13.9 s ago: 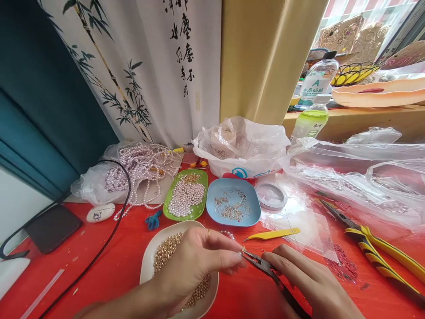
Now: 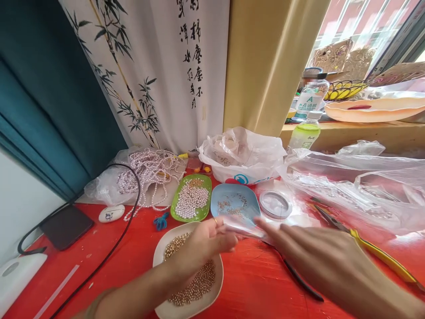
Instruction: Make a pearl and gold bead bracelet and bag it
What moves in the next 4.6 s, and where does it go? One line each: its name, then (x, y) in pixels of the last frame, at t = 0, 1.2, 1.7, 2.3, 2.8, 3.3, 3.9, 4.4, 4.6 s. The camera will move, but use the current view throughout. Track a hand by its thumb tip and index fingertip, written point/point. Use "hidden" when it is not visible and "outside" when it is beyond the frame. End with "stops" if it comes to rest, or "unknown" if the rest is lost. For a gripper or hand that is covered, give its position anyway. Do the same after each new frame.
pearl and gold bead bracelet: (224, 229) hidden (261, 218) (278, 236) (256, 231) (243, 242) (253, 258) (239, 252) (237, 247)
small clear plastic bag: (242, 228) (232, 210) (239, 231) (249, 251) (249, 243) (244, 243) (248, 250) (238, 248) (236, 245)
left hand: (243, 238)/(244, 221) (227, 228)/(235, 219) (239, 247)/(244, 234) (246, 254)/(245, 260) (253, 262)/(254, 262) (246, 251)/(247, 248) (249, 252)/(252, 236) (239, 231)/(249, 229) (241, 233)/(252, 229)
right hand: (298, 234)/(263, 218) (247, 208)/(247, 223) (246, 225)/(247, 238) (260, 203)/(251, 204) (242, 217)/(232, 218) (272, 238)/(228, 214) (259, 220)/(241, 212) (242, 231)/(238, 238) (244, 230)/(241, 239)

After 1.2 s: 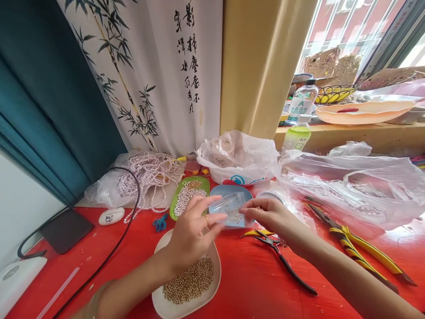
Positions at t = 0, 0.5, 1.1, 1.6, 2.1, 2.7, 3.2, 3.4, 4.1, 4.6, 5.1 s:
pearl and gold bead bracelet: hidden (254, 215) (268, 229) (249, 225) (237, 236) (247, 251) (235, 248) (233, 243) (247, 276) (241, 272) (242, 274)
small clear plastic bag: (228, 208) (235, 228) (244, 246) (243, 238) (238, 237) (242, 244) (234, 244) (232, 241) (246, 272) (240, 267) (241, 270)
left hand: (223, 225)/(230, 217) (233, 242)/(239, 231) (242, 250)/(241, 255) (247, 256)/(249, 256) (241, 245)/(242, 242) (243, 246)/(246, 232) (234, 227)/(243, 226) (236, 229)/(246, 226) (249, 255)/(257, 255) (242, 248)/(251, 242) (244, 251)/(251, 244)
right hand: (242, 206)/(242, 221) (241, 221)/(242, 234) (251, 199)/(244, 200) (236, 213)/(227, 215) (263, 230)/(222, 209) (253, 217)/(236, 210) (237, 227)/(233, 234) (239, 227)/(237, 236) (277, 120)/(270, 121) (241, 147)/(245, 145) (247, 144)/(237, 143)

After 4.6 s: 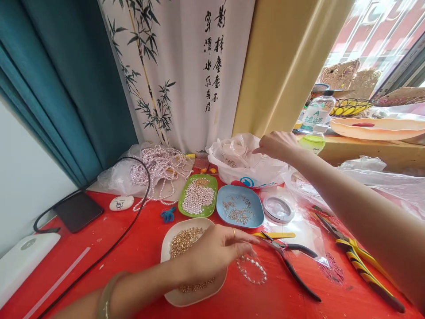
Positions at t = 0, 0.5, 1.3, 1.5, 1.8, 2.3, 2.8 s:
pearl and gold bead bracelet: (252, 269) (252, 272) (258, 268) (256, 293) (257, 287) (275, 288) (269, 287)
small clear plastic bag: (251, 265) (252, 268) (258, 264) (256, 283) (260, 281) (274, 296) (271, 300)
left hand: (254, 247)/(262, 243) (256, 250)/(261, 245) (257, 244)/(254, 235) (269, 261)/(266, 248) (262, 263)/(259, 240) (256, 294)/(270, 283) outside
right hand: (254, 151)/(258, 149) (261, 148)/(251, 146) (315, 148)/(301, 138) (282, 247)/(257, 234) (284, 273)/(282, 283) outside outside

